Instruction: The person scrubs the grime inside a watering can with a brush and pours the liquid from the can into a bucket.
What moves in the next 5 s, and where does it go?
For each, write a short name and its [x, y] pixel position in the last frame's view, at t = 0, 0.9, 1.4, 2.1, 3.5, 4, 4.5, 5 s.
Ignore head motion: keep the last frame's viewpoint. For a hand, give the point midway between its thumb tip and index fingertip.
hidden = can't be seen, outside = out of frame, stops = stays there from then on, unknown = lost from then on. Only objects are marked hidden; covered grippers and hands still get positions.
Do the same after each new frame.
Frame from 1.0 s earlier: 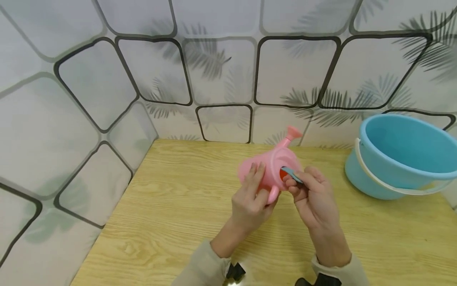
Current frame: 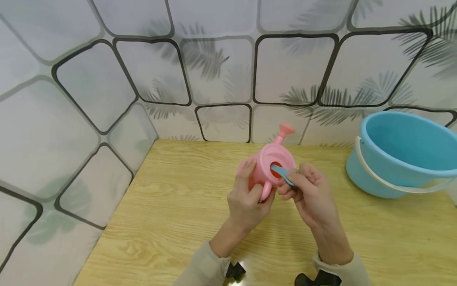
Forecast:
right hand: [297, 179] [282, 172] [284, 169] [290, 169] [290, 169] [289, 168] stops

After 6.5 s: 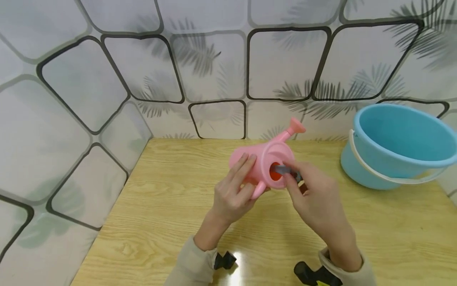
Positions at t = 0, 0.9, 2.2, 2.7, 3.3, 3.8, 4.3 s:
pink watering can: [264, 164] [264, 166] [273, 179] [272, 179] [267, 161] [256, 156] [256, 156]
blue scrub brush: [279, 169] [276, 176] [273, 169] [272, 165] [269, 159] [261, 160] [262, 161]
left hand: [258, 188] [257, 187] [259, 190] [256, 194] [255, 185] [252, 180] [252, 180]
right hand: [281, 170] [283, 178] [275, 155] [273, 145] [286, 146] [281, 169] [279, 169]

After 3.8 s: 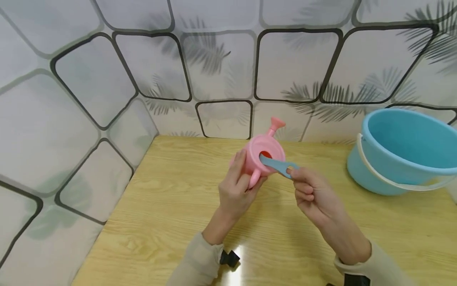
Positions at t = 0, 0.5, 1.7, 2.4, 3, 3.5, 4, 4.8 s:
pink watering can: [263, 156] [263, 157] [269, 160] [270, 161] [270, 163] [271, 165] [274, 164] [269, 163]
blue scrub brush: [268, 161] [269, 162] [273, 166] hidden hidden hidden [282, 164] [274, 168]
right hand: [288, 171] [286, 171] [298, 172] unknown

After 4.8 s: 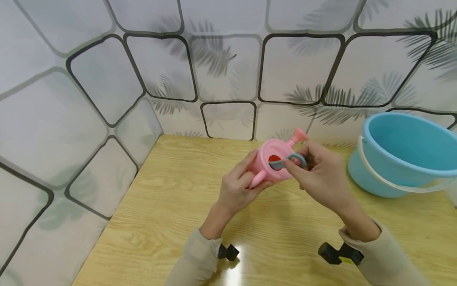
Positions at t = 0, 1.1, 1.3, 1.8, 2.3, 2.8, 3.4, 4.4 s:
pink watering can: [272, 161] [274, 162] [272, 161] [270, 159] [268, 159] [265, 158] [261, 156] [256, 154]
blue scrub brush: [278, 165] [289, 152] [290, 149] [294, 147] [299, 147] [301, 148] [295, 165] [295, 167]
left hand: [261, 183] [261, 182] [259, 181] [257, 179] [255, 180] [253, 179] [251, 177] [247, 176]
right hand: [290, 163] [305, 139] [309, 136] [315, 134] [323, 135] [327, 141] [309, 175] [296, 184]

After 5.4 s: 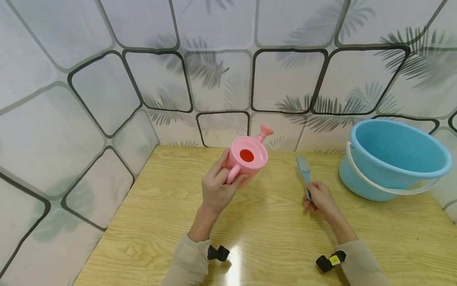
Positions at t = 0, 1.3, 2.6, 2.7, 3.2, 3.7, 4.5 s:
pink watering can: [246, 159] [247, 159] [267, 162] [271, 162] [303, 145] [323, 133] [350, 121]
light blue bucket with white handle: [393, 160] [393, 160] [393, 160] [393, 160] [393, 160] [393, 160] [379, 166]
left hand: [240, 178] [241, 177] [259, 176] [263, 176] [288, 163] [308, 149] [334, 138]
right hand: [306, 185] [305, 194] [318, 193] [322, 194] [379, 175] [455, 160] [436, 154]

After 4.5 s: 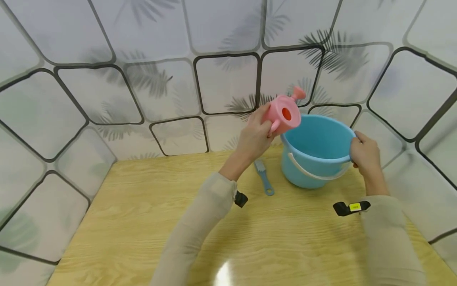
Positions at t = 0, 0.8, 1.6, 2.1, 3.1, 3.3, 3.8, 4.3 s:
pink watering can: [282, 114] [279, 116] [283, 116] [286, 116] [293, 118] [293, 118] [295, 118] [294, 114]
left hand: [272, 131] [277, 129] [281, 131] [286, 130] [294, 132] [294, 132] [297, 129] [296, 126]
right hand: [356, 134] [350, 141] stops

